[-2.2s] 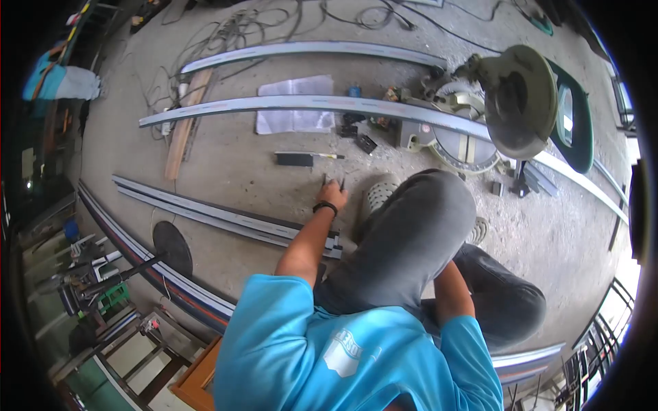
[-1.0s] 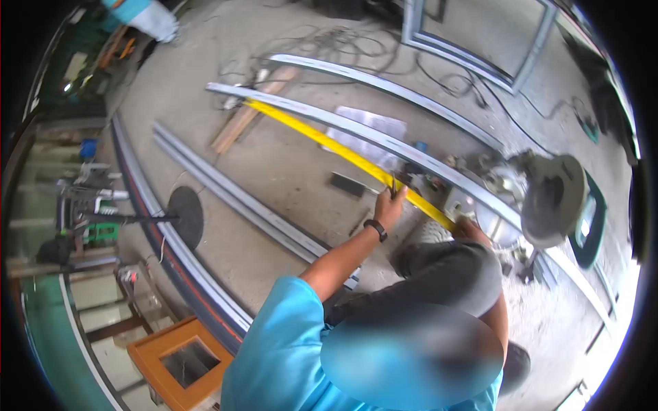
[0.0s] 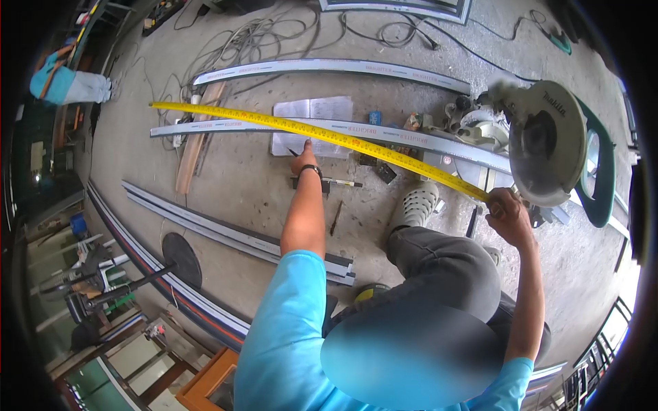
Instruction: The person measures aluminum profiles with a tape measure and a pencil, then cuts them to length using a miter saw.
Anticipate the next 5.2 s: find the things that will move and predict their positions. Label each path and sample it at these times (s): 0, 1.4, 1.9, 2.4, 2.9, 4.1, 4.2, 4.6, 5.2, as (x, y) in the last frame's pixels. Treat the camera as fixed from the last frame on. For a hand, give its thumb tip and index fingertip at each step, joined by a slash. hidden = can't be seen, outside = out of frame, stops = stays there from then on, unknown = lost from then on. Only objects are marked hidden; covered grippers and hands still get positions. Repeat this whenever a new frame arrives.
yellow tape measure: (495, 202) (460, 207) (493, 214) (495, 202) (491, 200) (488, 168) (488, 167) (475, 181) (477, 176)
black marking pencil: (294, 154) (370, 183) (263, 157) (270, 141) (291, 138) hidden hidden hidden hidden
long grey aluminum profile: (339, 128) (339, 128) (339, 128) (339, 128) (339, 128) (334, 123) (333, 124) (323, 143) (333, 145)
open white notebook: (313, 127) (304, 156) stops
left hand: (310, 142)/(303, 160) (381, 178)/(379, 186) (276, 149)/(279, 159) (282, 134)/(287, 144) (303, 134)/(306, 142) (417, 141)/(419, 132) (415, 141)/(418, 133) (360, 155)/(368, 144) (376, 162)/(382, 144)
right hand: (492, 218)/(494, 195) (459, 223)/(459, 202) (491, 226)/(490, 201) (495, 213)/(496, 191) (494, 209)/(493, 188) (491, 179)/(485, 162) (491, 178)/(485, 161) (481, 195)/(474, 175) (478, 189)/(472, 170)

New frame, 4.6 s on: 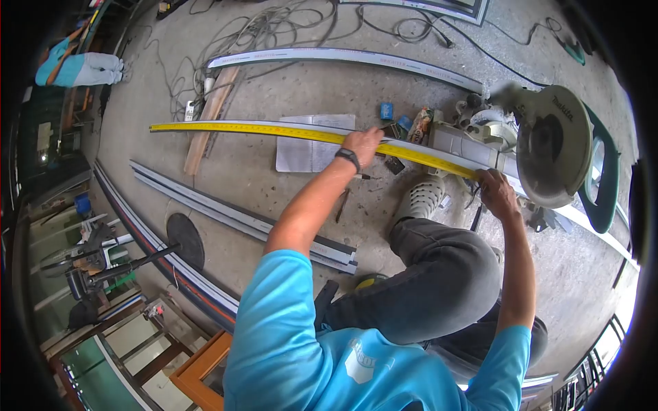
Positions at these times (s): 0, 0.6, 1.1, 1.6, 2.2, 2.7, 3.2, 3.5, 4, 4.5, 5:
yellow tape measure: (481, 178) (483, 173) (491, 182) (475, 180) (470, 189) stops
black marking pencil: hidden hidden hidden hidden (328, 149) (310, 165) (314, 145) (313, 142) (339, 148) (357, 143) (364, 137)
long grey aluminum profile: (334, 132) (343, 134) (352, 140) (330, 139) (328, 150) (328, 150) (329, 151) (330, 154) (345, 154) (339, 152) (335, 152)
left hand: (370, 145)/(379, 134) (385, 153)/(392, 135) (321, 147)/(326, 128) (384, 161)/(389, 142) (323, 158)/(326, 140) (311, 169)/(308, 166) (328, 165)/(319, 135) (321, 159)/(319, 132) (348, 163)/(350, 135) (372, 146)/(369, 140) (376, 142)/(370, 147)
right hand: (486, 193)/(481, 172) (484, 186)/(479, 167) (492, 194)/(486, 173) (482, 195)/(475, 174) (476, 202)/(468, 182) stops

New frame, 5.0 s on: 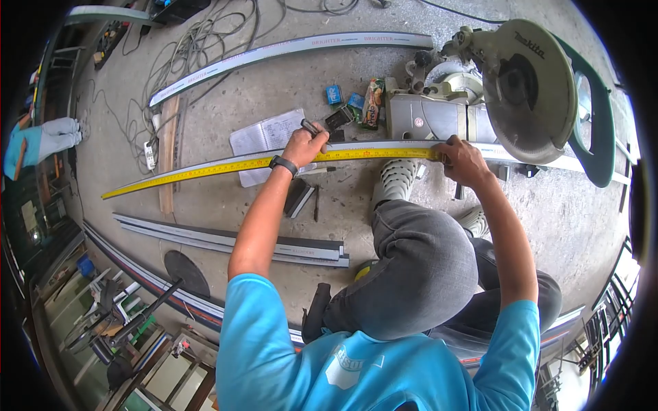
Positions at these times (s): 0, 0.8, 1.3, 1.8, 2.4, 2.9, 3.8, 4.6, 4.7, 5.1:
yellow tape measure: (438, 153) (438, 153) (439, 153) (439, 153) (446, 155) (414, 156) (404, 186) (423, 181) (424, 188) (426, 217)
black marking pencil: (313, 133) (314, 133) (317, 134) (322, 132) (244, 174) (228, 183) (196, 200) (360, 202) (355, 198) (335, 179)
long grey aluminum profile: (293, 152) (291, 152) (292, 151) (291, 151) (301, 145) (357, 134) (324, 138) (324, 138) (324, 138) (337, 142)
left hand: (326, 135)/(322, 140) (327, 137)/(323, 140) (331, 139)/(327, 140) (332, 134)/(328, 137) (237, 157)/(253, 151) (247, 138)/(259, 135) (193, 175)/(200, 174) (374, 206)/(368, 196) (350, 190)/(345, 173) (272, 160)/(268, 130)
right hand: (450, 168)/(438, 148) (450, 168)/(437, 148) (450, 169)/(437, 147) (450, 169)/(437, 148) (456, 166)/(444, 148) (431, 176)/(428, 154) (406, 193)/(399, 173) (421, 192)/(425, 176) (417, 198)/(424, 181) (503, 149)/(493, 152)

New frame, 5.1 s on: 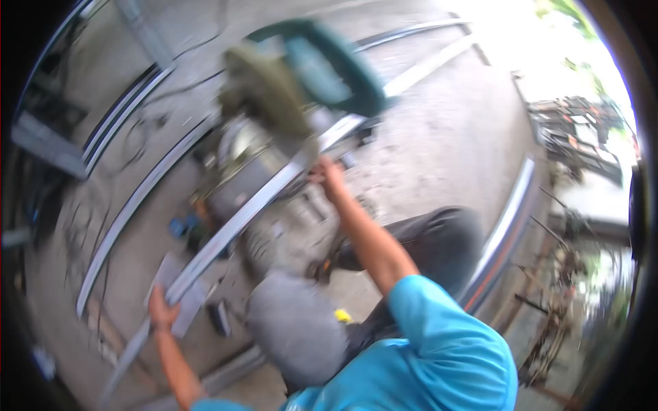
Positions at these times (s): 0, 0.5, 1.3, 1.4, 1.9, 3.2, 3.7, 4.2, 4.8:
yellow tape measure: (310, 257) (334, 279) stops
black marking pencil: (217, 294) (187, 292) (194, 235) (195, 234) (202, 224) (214, 209) (214, 209) (214, 209) hidden
long grey aluminum profile: (200, 264) (233, 244) (174, 248) (178, 248) (173, 251) (181, 242) (176, 250) (172, 252) (163, 264)
miter saw with teal handle: (272, 98) (272, 98) (272, 98) (272, 98) (272, 98) (272, 98) (272, 98) (272, 98) (284, 139)
left hand: (177, 307)/(158, 288) (201, 291)/(178, 277) (206, 232)/(186, 222) (207, 232)/(187, 222) (216, 223)/(189, 211) (231, 203)/(203, 193) (232, 201)/(205, 189) (231, 204)/(203, 195) (234, 204)/(203, 196)
right hand: (318, 153)/(316, 161) (366, 116)/(356, 119) (368, 97)/(373, 92) (386, 84)/(386, 79) (341, 13)/outside (346, 123)/(344, 124) (331, 121)/(325, 116) (311, 4)/outside (363, 109)/(334, 127)

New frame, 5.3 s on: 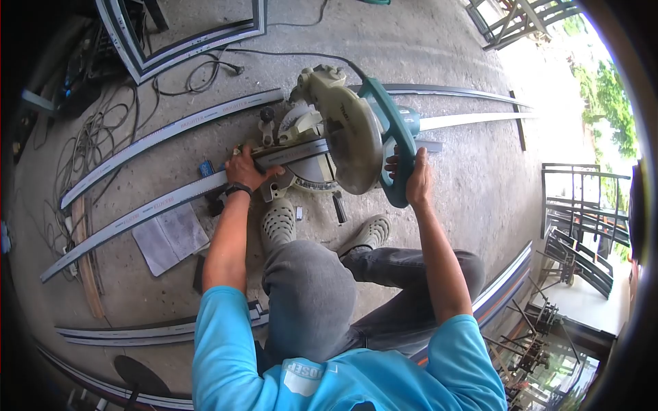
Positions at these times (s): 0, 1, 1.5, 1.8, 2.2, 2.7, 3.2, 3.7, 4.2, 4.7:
black marking pencil: hidden hidden hidden hidden hidden hidden hidden (188, 274) (77, 335) hidden
long grey aluminum profile: (187, 192) (182, 193) (182, 192) (183, 191) (183, 192) (176, 192) (168, 196) (137, 206) (111, 179) (66, 152)
miter saw with teal handle: (355, 138) (353, 141) (353, 141) (352, 141) (352, 142) (350, 148) (372, 125) (360, 104) stops
left hand: (281, 172)/(251, 149) (281, 172)/(250, 147) (280, 172)/(250, 146) (279, 172)/(250, 147) (278, 171)/(249, 146) (279, 171)/(247, 146) (273, 186)/(246, 154) (217, 265)/(166, 253) (45, 301)/(50, 256) unknown
right hand: (426, 149)/(395, 152) (422, 151)/(394, 163) (421, 153)/(394, 162) (420, 154)/(393, 164) (419, 155)/(393, 165) (407, 167)/(388, 172) (428, 127)/(426, 118) (286, 239)/(267, 184) (288, 319)/(270, 330) unknown

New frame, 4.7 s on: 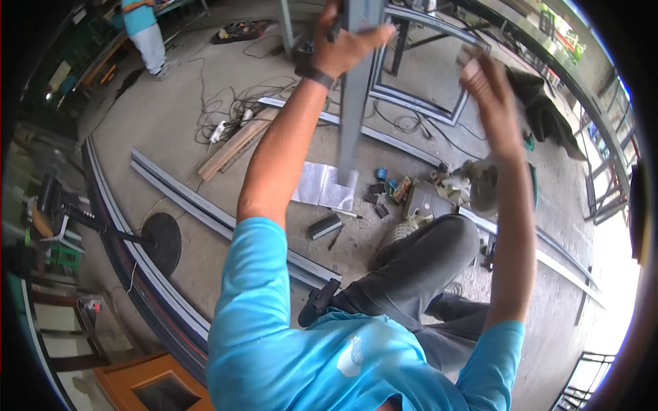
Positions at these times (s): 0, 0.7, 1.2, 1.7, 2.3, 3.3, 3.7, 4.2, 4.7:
yellow tape measure: hidden hidden hidden hidden (441, 238) (449, 219) (417, 208) (434, 206) (439, 204)
black marking pencil: (335, 28) (339, 147) (339, 182) (363, 189) (398, 199) (310, 139) hidden hidden hidden
long grey aluminum profile: (356, 77) (422, 199) (340, 204) (319, 199) (303, 183) stops
left hand: (381, 21)/(375, 17) (342, 145)/(359, 129) (334, 182)/(343, 169) (362, 191)/(368, 176) (409, 202)/(401, 196) (323, 145)/(321, 146) (382, 195)/(383, 200) (323, 165)/(327, 173) (294, 154)/(295, 158)
right hand: (471, 73)/(473, 48) (545, 252)/(539, 244) (430, 217)/(417, 222) (396, 303)/(401, 289) (440, 238)/(432, 239) (438, 242)/(438, 236) (416, 226)/(415, 207) (436, 227)/(433, 215) (443, 227)/(440, 209)

